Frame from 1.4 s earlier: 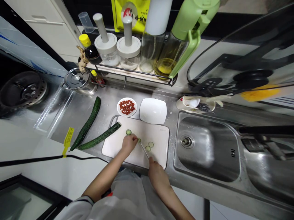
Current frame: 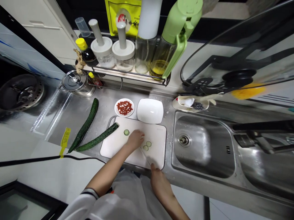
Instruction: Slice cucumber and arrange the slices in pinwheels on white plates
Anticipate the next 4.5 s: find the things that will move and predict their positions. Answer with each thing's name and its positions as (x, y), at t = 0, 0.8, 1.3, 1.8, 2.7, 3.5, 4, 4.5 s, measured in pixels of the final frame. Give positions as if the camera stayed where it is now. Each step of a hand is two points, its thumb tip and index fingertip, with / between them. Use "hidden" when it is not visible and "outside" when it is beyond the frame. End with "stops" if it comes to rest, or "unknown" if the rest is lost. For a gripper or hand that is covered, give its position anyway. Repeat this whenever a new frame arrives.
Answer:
cleaver with black handle: (147, 158) (147, 158) (147, 156) (144, 152) (144, 152) (145, 155) (146, 157) (147, 159)
cucumber slice: (149, 144) (149, 144) (136, 139) (136, 139) (136, 139) (127, 132) stops
left hand: (142, 138)/(144, 136) (148, 143)/(149, 143) (133, 139)/(135, 139) (133, 138)/(135, 138) (133, 138)/(135, 138) (124, 133)/(125, 132) (145, 145)/(148, 144) (148, 148)/(149, 146)
right hand: (158, 174)/(152, 166) (157, 174)/(151, 166) (158, 172)/(152, 167) (154, 164)/(148, 161) (154, 165)/(148, 161) (156, 172)/(151, 166) (156, 175)/(151, 167) (157, 175)/(150, 169)

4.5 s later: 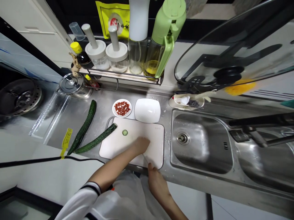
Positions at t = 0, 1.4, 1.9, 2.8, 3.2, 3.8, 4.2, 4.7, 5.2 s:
cleaver with black handle: (146, 158) (137, 150) (137, 148) (139, 152) (139, 153) (160, 144) (160, 142) (156, 138) (156, 138)
cucumber slice: (145, 147) (135, 140) (135, 140) (125, 132) stops
left hand: (146, 147)/(147, 146) (132, 139)/(134, 139) (132, 139)/(134, 139) (124, 133)/(125, 133) (122, 133)/(123, 130) (130, 127)/(130, 123) (136, 120)/(134, 117) (137, 119)/(137, 120) (136, 121)/(135, 121)
right hand: (155, 173)/(149, 168) (153, 163)/(148, 160) (153, 162)/(148, 160) (157, 170)/(151, 164) (155, 167)/(152, 161) (157, 154)/(161, 148) (158, 152)/(159, 144) (158, 119)/(158, 118) (157, 121)/(158, 118)

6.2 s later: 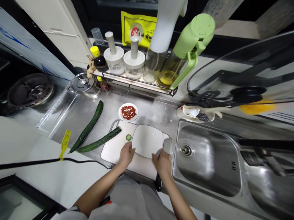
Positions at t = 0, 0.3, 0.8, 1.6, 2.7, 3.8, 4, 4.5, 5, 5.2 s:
cucumber slice: (129, 137) (129, 137) (129, 137) (141, 143) (150, 140) (151, 131) stops
left hand: (133, 149)/(132, 149) (129, 142)/(128, 141) (127, 139)/(127, 138) (139, 142)/(140, 141) (149, 137)/(148, 136) (150, 128)/(149, 128) (150, 128)/(149, 128) (148, 131)/(149, 131) stops
right hand: (155, 154)/(160, 150) (155, 154)/(162, 148) (155, 155)/(160, 148) (147, 145)/(146, 142) (152, 140)/(151, 142) (152, 133)/(152, 135) (152, 135)/(151, 135) (151, 138)/(148, 131) stops

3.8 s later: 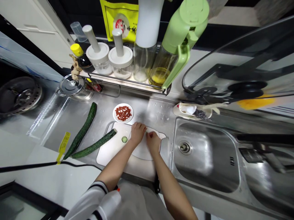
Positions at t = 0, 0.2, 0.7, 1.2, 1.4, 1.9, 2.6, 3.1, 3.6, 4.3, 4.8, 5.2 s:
cucumber slice: (124, 139) (124, 139) (124, 139) (124, 139) (124, 139) (124, 139) (124, 139) (124, 140) (141, 145) (142, 144) (145, 137) (146, 130)
left hand: (146, 128)/(145, 128) (145, 128)/(145, 128) (144, 132)/(145, 132) (144, 132)/(145, 131) (144, 131)/(145, 131) (128, 138)/(130, 135) (123, 141)/(124, 141) (123, 141)/(124, 140) (139, 146)/(141, 144) (142, 143)/(141, 140) (142, 137)/(142, 136) (142, 132)/(144, 131)
right hand: (149, 133)/(148, 135) (148, 136)/(147, 136) (147, 139)/(144, 132) (148, 140)/(146, 132) (148, 140)/(145, 132) (147, 146)/(145, 139) (145, 153)/(143, 147) (144, 153)/(141, 149) (143, 144)/(141, 143) (144, 144)/(143, 145) (148, 137)/(148, 140) (149, 129)/(147, 130)

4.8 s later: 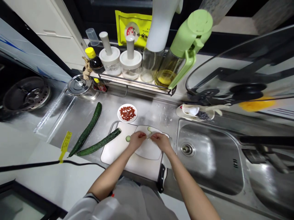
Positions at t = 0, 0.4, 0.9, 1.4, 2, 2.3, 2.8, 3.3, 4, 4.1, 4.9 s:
cucumber slice: (128, 139) (128, 139) (128, 139) (128, 139) (128, 139) (129, 138) (129, 139) (147, 149) (152, 151) (152, 151) (155, 150)
cucumber slice: (149, 136) (150, 130) stops
left hand: (146, 136)/(146, 136) (146, 132)/(148, 131) (147, 132)/(148, 130) (147, 132)/(148, 132) (130, 137)/(130, 133) (127, 139)/(128, 136) (129, 139)/(130, 139) (147, 146)/(147, 148) (152, 150)/(150, 149) (152, 151)/(151, 149) (154, 150)/(153, 149)
right hand: (152, 136)/(152, 140) (153, 129)/(151, 131) (153, 129)/(152, 130) (153, 130)/(152, 131) (156, 139)/(153, 137) (154, 146)/(151, 145) (151, 150)/(149, 148) (150, 148)/(148, 149) (155, 154)/(153, 153) (155, 153)/(153, 153) (159, 151)/(157, 150)

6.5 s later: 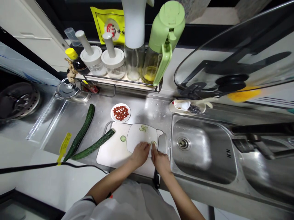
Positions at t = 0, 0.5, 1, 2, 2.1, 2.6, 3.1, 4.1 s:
cucumber slice: (123, 139) (123, 139) (123, 139) (123, 138) (123, 139) (146, 150) (149, 148) (152, 142)
left hand: (148, 150)/(152, 145) (148, 149)/(151, 143) (136, 142)/(138, 138) (122, 140)/(123, 140) (123, 140)/(123, 140) (145, 148)/(144, 151) (150, 148)/(148, 145) (150, 139)/(151, 139)
right hand: (153, 152)/(153, 144) (154, 151)/(154, 143) (152, 151)/(152, 144) (148, 154)/(147, 149) (148, 154)/(145, 149) (148, 149)/(146, 149) (151, 152)/(149, 152) (155, 145)/(153, 144)

